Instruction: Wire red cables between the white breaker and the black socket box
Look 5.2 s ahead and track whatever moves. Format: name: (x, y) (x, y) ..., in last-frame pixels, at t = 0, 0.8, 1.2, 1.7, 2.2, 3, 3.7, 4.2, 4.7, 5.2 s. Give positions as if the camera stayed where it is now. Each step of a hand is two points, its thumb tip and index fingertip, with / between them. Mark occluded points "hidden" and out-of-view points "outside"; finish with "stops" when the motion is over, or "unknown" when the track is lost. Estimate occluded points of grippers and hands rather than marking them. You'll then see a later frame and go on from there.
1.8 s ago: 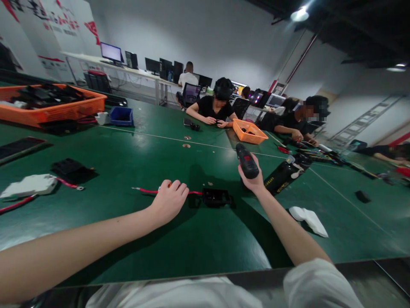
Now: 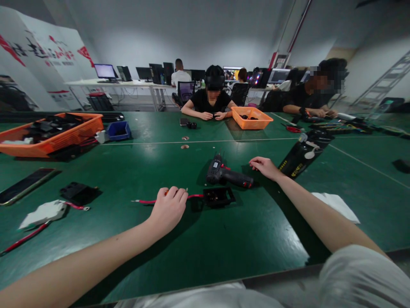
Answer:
right hand: (250, 163)/(249, 163) (252, 164)/(251, 166) (250, 166)/(250, 168) (249, 164)/(245, 170) (237, 181)/(234, 172) (260, 160)/(260, 160) (271, 159)/(271, 159) (275, 158)/(275, 159) (272, 159)/(271, 161) (236, 184)/(232, 172)

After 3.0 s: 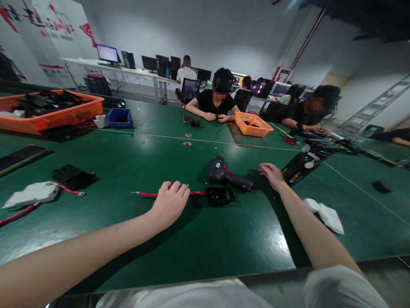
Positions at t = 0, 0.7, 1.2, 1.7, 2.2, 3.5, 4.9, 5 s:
black and red cordless drill: (227, 175) (227, 175) (227, 175) (227, 175) (226, 175) (237, 169) stops
white breaker with red cables: hidden hidden hidden hidden (162, 192) (163, 192) (171, 193) (171, 193)
left hand: (183, 195)/(188, 190) (183, 195)/(187, 190) (184, 195)/(187, 191) (184, 195)/(187, 191) (184, 194)/(186, 190) (184, 195)/(188, 190) (197, 238)/(189, 239) (198, 236)/(190, 237)
right hand: (260, 165)/(260, 165) (270, 165)/(270, 166) (274, 165)/(274, 166) (271, 166)/(270, 168) (236, 185)/(234, 174) (225, 207)/(218, 186) (234, 184)/(242, 190) (234, 184)/(242, 190)

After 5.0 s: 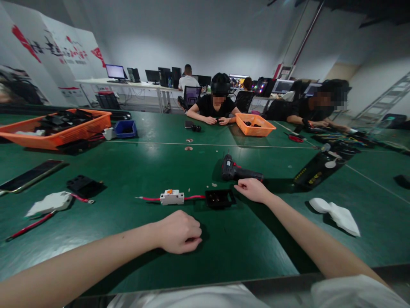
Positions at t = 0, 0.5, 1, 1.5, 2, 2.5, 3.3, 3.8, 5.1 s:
right hand: (235, 186)/(244, 192) (235, 186)/(244, 192) (236, 186)/(244, 192) (238, 183)/(235, 176) (238, 184)/(232, 177) (234, 184)/(228, 179) stops

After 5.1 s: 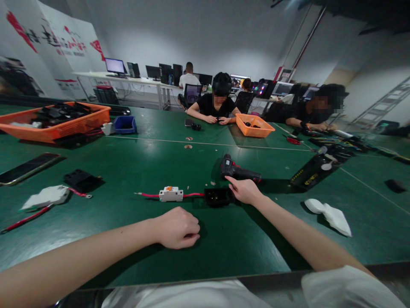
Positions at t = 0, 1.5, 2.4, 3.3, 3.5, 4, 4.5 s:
left hand: (197, 237)/(188, 238) (197, 238)/(188, 238) (204, 206)/(219, 197) (197, 201)/(209, 197) (195, 197)/(208, 195) stops
right hand: (231, 186)/(226, 177) (231, 186)/(229, 183) (230, 188)/(236, 195) (231, 189)/(240, 195) stops

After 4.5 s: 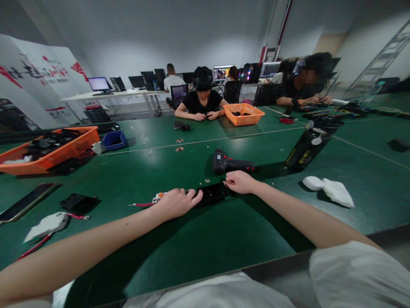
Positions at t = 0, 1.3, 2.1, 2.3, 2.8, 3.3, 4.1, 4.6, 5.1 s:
white breaker with red cables: (160, 198) (132, 194) (124, 198) (124, 199) hidden hidden hidden hidden (128, 198)
black socket box: (212, 193) (175, 170) (136, 164) (135, 163) (136, 162) stops
black socket box: (78, 204) (78, 204) (78, 204) (78, 204) (78, 204) (72, 205) (65, 194) (196, 188) (195, 189)
left hand: (189, 198)/(201, 192) (168, 178)/(163, 179) (135, 169)/(130, 175) (138, 165)/(127, 171) (141, 168)/(137, 160) (140, 170)/(137, 161) (138, 171)/(139, 159) (138, 169)/(138, 158) (141, 165)/(137, 157)
right hand: (225, 183)/(235, 187) (224, 183)/(235, 187) (223, 183)/(235, 185) (223, 182)/(235, 185) (215, 185)/(228, 188) (67, 210)/(70, 198) (56, 199)/(66, 187) (194, 194)/(187, 183) (194, 196)/(189, 185)

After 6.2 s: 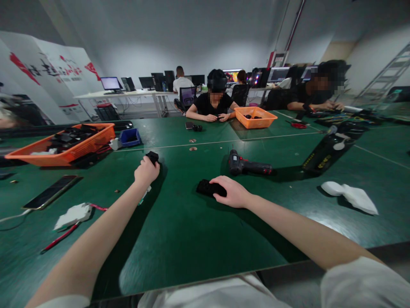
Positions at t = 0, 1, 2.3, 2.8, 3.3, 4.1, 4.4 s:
black socket box: (211, 189) (211, 188) hidden (218, 182) stops
left hand: (158, 162)/(148, 160) (163, 164)/(154, 159) (157, 165)/(157, 158) (154, 166)/(159, 156) (160, 163)/(156, 163) (160, 166)/(158, 163) (163, 167)/(161, 165)
right hand: (215, 195)/(210, 184) (215, 196)/(210, 184) (180, 192)/(173, 188) unknown

